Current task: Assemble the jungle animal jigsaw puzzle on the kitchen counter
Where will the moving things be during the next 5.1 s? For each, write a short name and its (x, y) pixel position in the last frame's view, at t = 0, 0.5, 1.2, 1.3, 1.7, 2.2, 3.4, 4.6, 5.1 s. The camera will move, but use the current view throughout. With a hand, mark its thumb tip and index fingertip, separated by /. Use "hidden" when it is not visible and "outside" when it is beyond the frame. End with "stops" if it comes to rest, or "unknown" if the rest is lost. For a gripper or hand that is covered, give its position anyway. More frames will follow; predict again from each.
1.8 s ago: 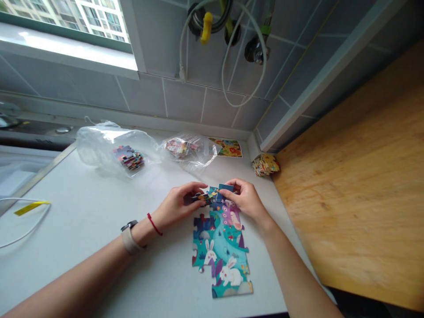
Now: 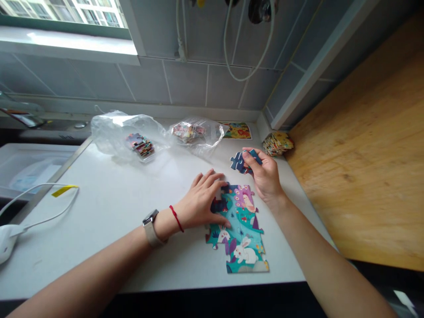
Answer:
stack of dark blue puzzle pieces: (244, 161) (244, 161) (243, 162) (243, 163) (242, 163) (241, 164) (222, 191) (228, 179) (224, 176)
teal rabbit puzzle section: (238, 230) (238, 230) (238, 230) (238, 230) (239, 232) (218, 209) stops
dark purple puzzle piece: (218, 205) (221, 207) (218, 207) (217, 206) (214, 207) (214, 206) (206, 176) (209, 163) (205, 164)
left hand: (231, 230)/(228, 186) (232, 218)/(238, 200) (218, 219)/(224, 206) (219, 217)/(219, 206) (214, 227)/(220, 199) (216, 215)/(220, 202) (210, 184)/(208, 172) (212, 170)/(207, 160) (213, 170)/(197, 167)
right hand: (244, 152)/(244, 150) (244, 151)/(243, 149) (245, 152)/(242, 151) (244, 152)/(242, 152) (242, 154)/(240, 153) (242, 154)/(240, 153) (214, 202)/(218, 188) (220, 178)/(223, 173) (217, 174)/(208, 170)

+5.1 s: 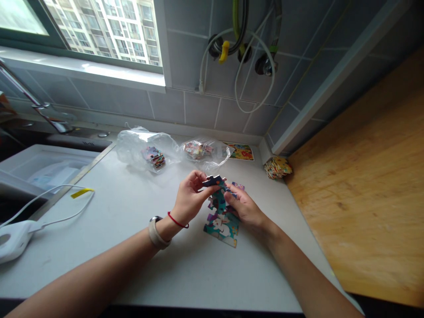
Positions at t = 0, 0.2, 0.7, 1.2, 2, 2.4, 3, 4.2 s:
stack of dark blue puzzle pieces: (229, 193) (229, 195) (232, 189) (231, 188) (238, 192) (239, 192) (236, 197) (234, 200)
dark purple puzzle piece: (213, 181) (213, 181) (218, 190) hidden hidden hidden hidden hidden
left hand: (220, 187)/(205, 183) (221, 188)/(206, 183) (226, 197)/(217, 191) (228, 207)/(221, 182) (223, 247)/(229, 194) (224, 247)/(229, 195) (226, 247)/(230, 194) (224, 238)/(229, 193)
right hand: (224, 191)/(214, 187) (219, 197)/(215, 188) (229, 184)/(224, 178) (231, 184)/(228, 178) (233, 193)/(237, 182) (231, 197)/(237, 178) (228, 205)/(230, 183) (226, 210)/(225, 190)

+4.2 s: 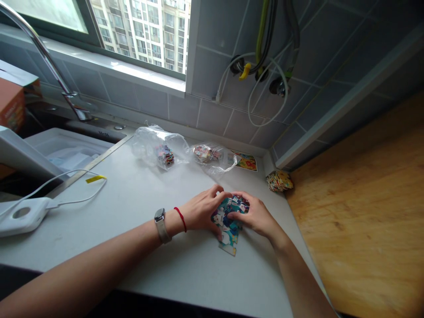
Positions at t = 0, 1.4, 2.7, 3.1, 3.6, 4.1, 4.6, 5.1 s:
stack of dark blue puzzle pieces: (237, 206) (232, 208) (245, 196) (247, 197) (242, 205) (242, 237) (237, 237) (244, 216)
teal rabbit puzzle section: (227, 228) (225, 219) (232, 226) (225, 217) (217, 218) (215, 219) (218, 221) (222, 220)
left hand: (224, 241)/(233, 199) (209, 222)/(224, 201) (224, 233)/(232, 221) (217, 226)/(227, 211) (197, 222)/(208, 207) (204, 226)/(208, 212) (214, 235)/(219, 208) (217, 233)/(217, 212)
right hand: (228, 215)/(229, 196) (223, 215)/(223, 193) (244, 189)/(245, 180) (246, 189)/(247, 180) (241, 196)/(236, 186) (240, 232)/(223, 214) (237, 234)/(221, 215) (249, 211)/(232, 193)

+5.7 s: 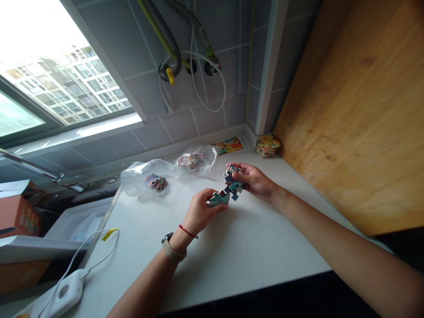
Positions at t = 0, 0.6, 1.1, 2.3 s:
stack of dark blue puzzle pieces: (233, 181) (229, 182) (222, 189) (226, 186)
left hand: (228, 206)/(220, 200) (226, 212)/(220, 202) (225, 205)/(212, 186) (229, 209)/(218, 182)
right hand: (231, 176)/(227, 167) (223, 182)/(223, 170) (219, 188)/(220, 175) (221, 191)/(215, 179)

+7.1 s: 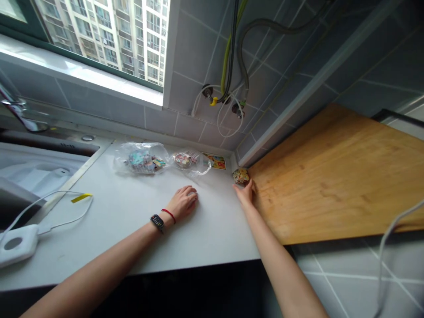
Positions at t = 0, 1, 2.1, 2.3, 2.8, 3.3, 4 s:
pile of yellow jungle puzzle pieces: hidden (239, 175) (236, 178) (235, 177) (224, 185) (186, 211) (187, 210)
left hand: (193, 201)/(197, 201) (193, 202)/(196, 203) (193, 200)/(195, 201) (193, 200)/(195, 201) (195, 198)/(197, 194) (181, 219)/(184, 202) (181, 218)/(184, 197)

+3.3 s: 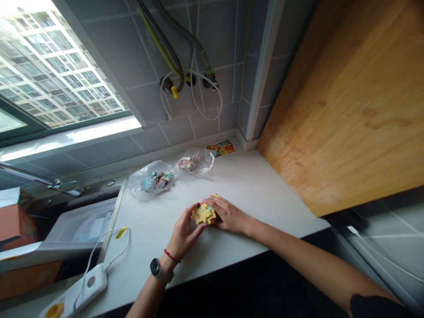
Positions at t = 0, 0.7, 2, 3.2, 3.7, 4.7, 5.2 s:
pile of yellow jungle puzzle pieces: (204, 214) (207, 209) (199, 212) (205, 205) (215, 209) (215, 203) (216, 200)
left hand: (203, 222)/(199, 205) (203, 221)/(197, 201) (184, 229)/(163, 208) (209, 225)/(208, 208) (225, 246)/(224, 220) (222, 234)/(222, 222) (179, 227)/(174, 215)
right hand: (209, 226)/(201, 199) (207, 225)/(197, 202) (214, 225)/(204, 209) (221, 210)/(213, 210) (221, 207)/(218, 202) (221, 205)/(213, 198) (222, 205)/(215, 198)

